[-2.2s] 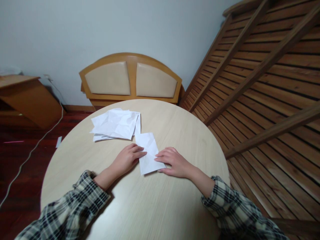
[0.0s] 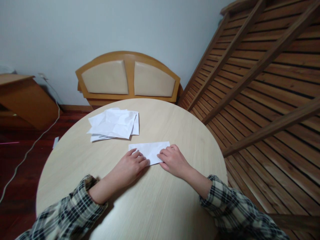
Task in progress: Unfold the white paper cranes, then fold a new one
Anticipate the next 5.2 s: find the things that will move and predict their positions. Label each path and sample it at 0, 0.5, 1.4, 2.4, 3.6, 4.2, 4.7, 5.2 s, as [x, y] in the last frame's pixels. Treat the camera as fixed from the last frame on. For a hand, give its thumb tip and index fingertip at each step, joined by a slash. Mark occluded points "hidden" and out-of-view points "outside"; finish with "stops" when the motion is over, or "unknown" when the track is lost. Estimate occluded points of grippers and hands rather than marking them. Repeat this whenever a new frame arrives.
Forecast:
white folded paper sheet: [150, 153] [148, 149] [151, 149] [150, 151] [149, 155] [150, 145] [153, 154] [153, 159]
left hand: [147, 166]/[150, 165] [140, 161]/[148, 155] [144, 166]/[154, 160] [145, 167]/[155, 162] [143, 158]/[144, 159] [139, 144]/[136, 150] [144, 152]/[141, 146] [142, 159]/[149, 152]
right hand: [160, 161]/[159, 159] [160, 163]/[154, 160] [164, 149]/[169, 154] [163, 148]/[163, 150] [164, 152]/[167, 155] [163, 153]/[162, 139] [161, 156]/[155, 153] [161, 164]/[153, 161]

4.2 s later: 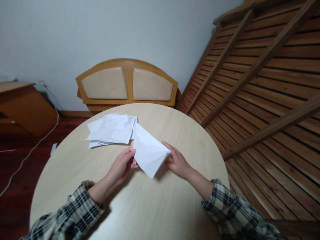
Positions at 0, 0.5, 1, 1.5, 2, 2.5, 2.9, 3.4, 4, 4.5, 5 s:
white folded paper sheet: [149, 151] [152, 160] [152, 165] [151, 162] [150, 158] [151, 159] [151, 160] [151, 160] [151, 158] stops
left hand: [137, 150]/[135, 156] [143, 157]/[140, 151] [141, 165]/[148, 158] [143, 165]/[147, 157] [146, 168]/[148, 159] [147, 169]/[149, 162] [150, 169]/[151, 158] [150, 170]/[154, 161] stops
right hand: [162, 158]/[161, 144] [161, 162]/[154, 159] [160, 169]/[153, 167] [162, 171]/[156, 169] [161, 158]/[162, 162] [159, 154]/[161, 156] [158, 153]/[160, 155] [158, 153]/[160, 153] [153, 165]/[157, 148] [163, 156]/[167, 143] [167, 151]/[163, 147]

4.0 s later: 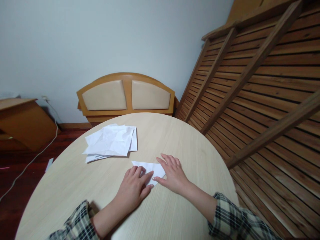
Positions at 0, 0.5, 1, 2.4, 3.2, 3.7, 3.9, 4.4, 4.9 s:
white folded paper sheet: [151, 171] [153, 171] [153, 171] [151, 166] [150, 172] [154, 180] [154, 181] [153, 181] [155, 178]
left hand: [151, 184]/[153, 173] [150, 184]/[153, 173] [150, 184]/[154, 173] [145, 173]/[147, 174] [143, 167]/[141, 176] [145, 172]/[144, 181] [145, 172]/[143, 182] [145, 172]/[143, 181] [144, 169]/[144, 175]
right hand: [154, 178]/[157, 159] [164, 168]/[167, 153] [168, 162]/[163, 157] [157, 166]/[162, 167] [161, 170]/[156, 172] [159, 173]/[150, 167] [161, 173]/[150, 167] [159, 170]/[151, 167] [152, 182]/[150, 173]

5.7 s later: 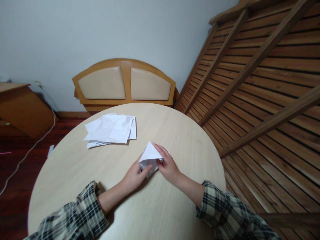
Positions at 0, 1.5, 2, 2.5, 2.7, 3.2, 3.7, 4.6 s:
white folded paper sheet: [150, 159] [150, 176] [150, 180] [149, 179] [149, 181] [152, 179] [152, 178] [143, 173]
left hand: [152, 165]/[154, 161] [135, 154]/[144, 155] [143, 160]/[147, 163] [142, 157]/[142, 166] [143, 159]/[147, 162] [144, 165]/[148, 161] [144, 165]/[147, 166] [142, 158]/[140, 162]
right hand: [157, 159]/[153, 144] [154, 165]/[144, 162] [154, 169]/[143, 166] [155, 166]/[144, 162] [155, 167]/[145, 162] [154, 164]/[147, 159] [153, 167]/[147, 163] [149, 162]/[148, 154]

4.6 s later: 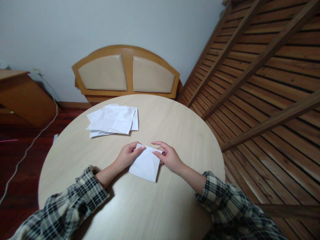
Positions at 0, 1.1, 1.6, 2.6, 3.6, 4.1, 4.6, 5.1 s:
white folded paper sheet: [146, 163] [148, 148] [150, 145] [149, 150] [150, 150] [151, 153] [153, 155] [154, 155]
left hand: [145, 148]/[142, 152] [141, 141]/[140, 146] [139, 140]/[138, 146] [151, 168]/[152, 154] [150, 168]/[152, 154] [146, 162]/[155, 159] [148, 166]/[154, 163] [150, 169]/[153, 163]
right hand: [152, 152]/[150, 144] [156, 146]/[153, 143] [161, 142]/[161, 140] [161, 146]/[159, 146] [163, 147]/[157, 148] [165, 153]/[159, 152] [160, 152]/[160, 153] [158, 150]/[160, 152]

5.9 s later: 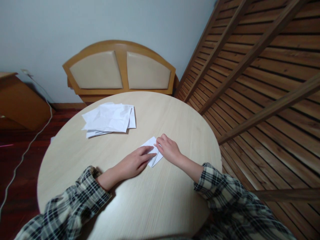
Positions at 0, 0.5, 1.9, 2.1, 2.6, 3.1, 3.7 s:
left hand: [148, 161]/[158, 155] [147, 162]/[157, 157] [141, 158]/[150, 154] [134, 149]/[139, 146] [136, 149]/[139, 149] [138, 150]/[140, 149] [139, 151]/[139, 150]
right hand: [155, 144]/[156, 145] [158, 143]/[159, 142] [155, 148]/[155, 140] [155, 148]/[155, 147] [156, 149]/[154, 148] [154, 153]/[150, 149] [153, 154]/[149, 148]

